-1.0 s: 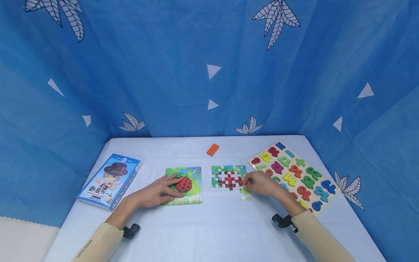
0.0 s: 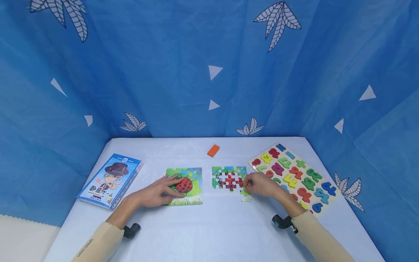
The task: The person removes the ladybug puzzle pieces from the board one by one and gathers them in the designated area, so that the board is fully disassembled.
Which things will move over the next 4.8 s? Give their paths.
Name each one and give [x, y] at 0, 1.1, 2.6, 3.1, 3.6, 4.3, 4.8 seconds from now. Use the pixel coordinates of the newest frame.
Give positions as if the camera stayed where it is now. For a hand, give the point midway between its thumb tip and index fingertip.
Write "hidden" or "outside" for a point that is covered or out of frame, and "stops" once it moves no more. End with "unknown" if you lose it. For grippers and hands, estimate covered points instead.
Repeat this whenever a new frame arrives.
green grass edge puzzle piece: [183, 201] [183, 201] [183, 200] [183, 199] [196, 193] [228, 195] [230, 197]
left hand: [177, 200] [177, 190] unknown
right hand: [244, 191] [182, 199] [183, 195] [183, 196] [199, 190] [230, 192] [232, 193]

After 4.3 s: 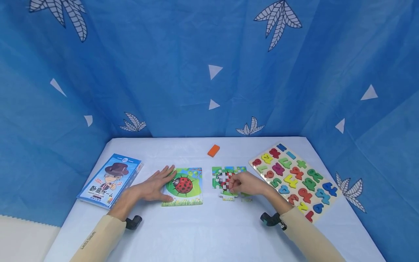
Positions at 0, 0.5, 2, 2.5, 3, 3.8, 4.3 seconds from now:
right hand: [230, 193] [232, 194] [233, 195] [212, 190] [174, 196] [170, 193] [171, 190]

